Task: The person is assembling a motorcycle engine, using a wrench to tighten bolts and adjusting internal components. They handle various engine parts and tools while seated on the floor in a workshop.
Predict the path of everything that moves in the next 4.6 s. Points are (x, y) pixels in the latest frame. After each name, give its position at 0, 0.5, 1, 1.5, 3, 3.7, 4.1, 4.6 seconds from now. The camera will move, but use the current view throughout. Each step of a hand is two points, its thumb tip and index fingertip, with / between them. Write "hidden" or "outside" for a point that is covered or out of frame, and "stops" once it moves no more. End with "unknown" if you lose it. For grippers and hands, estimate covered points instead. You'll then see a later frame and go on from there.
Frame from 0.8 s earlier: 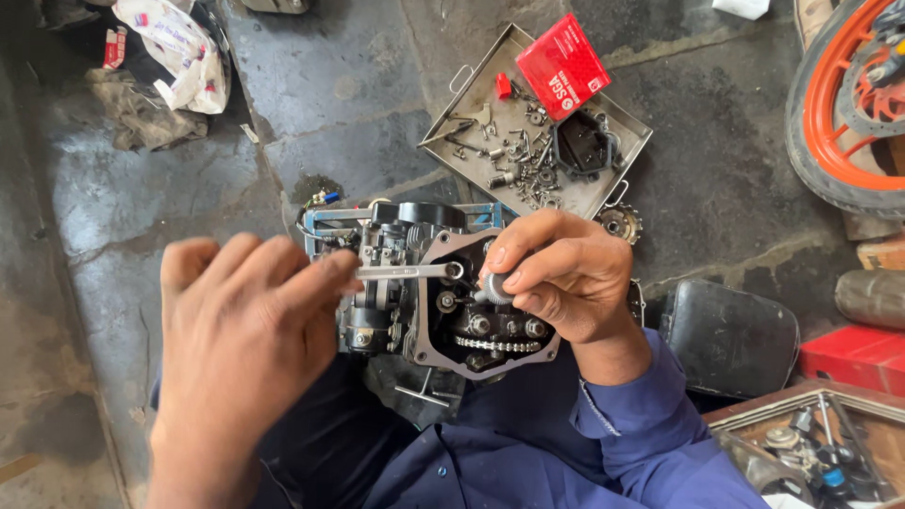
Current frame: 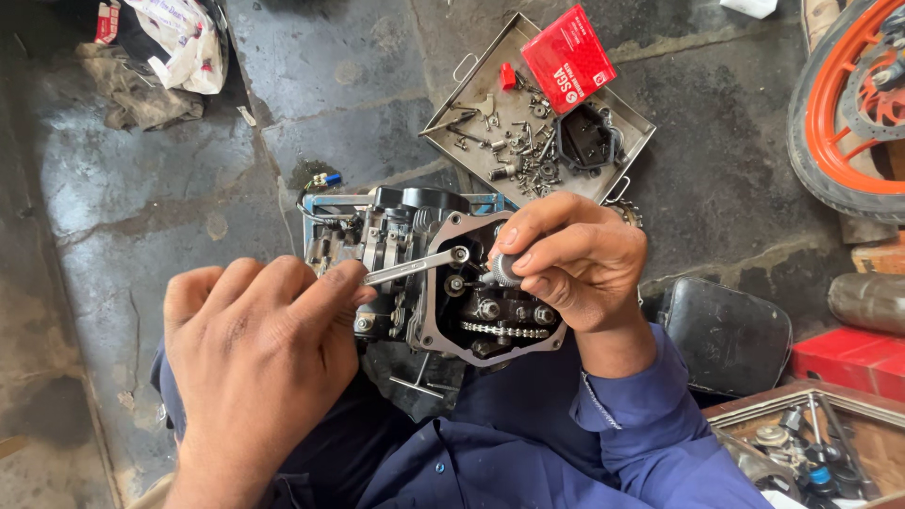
silver ring wrench: (412, 267) (418, 281) (429, 292) (452, 303) (431, 288) (412, 278) (415, 258) (432, 227)
small round-knob tappet adjusting tool: (505, 270) (491, 268) (471, 253) (465, 250) (516, 211) (500, 200) (501, 203) hidden
left hand: (360, 286)/(349, 282) (365, 318)/(358, 302) (386, 340)/(373, 309) (418, 394)/(413, 327) (354, 378)/(388, 297) (308, 339)/(365, 270) (301, 294)/(366, 242) (374, 221)/(347, 222)
right hand: (529, 285)/(522, 268) (511, 282)/(509, 269) (478, 264)/(483, 251) (472, 261)/(478, 247) (540, 223)/(539, 194) (511, 202)/(512, 175) (514, 197)/(514, 170) unknown

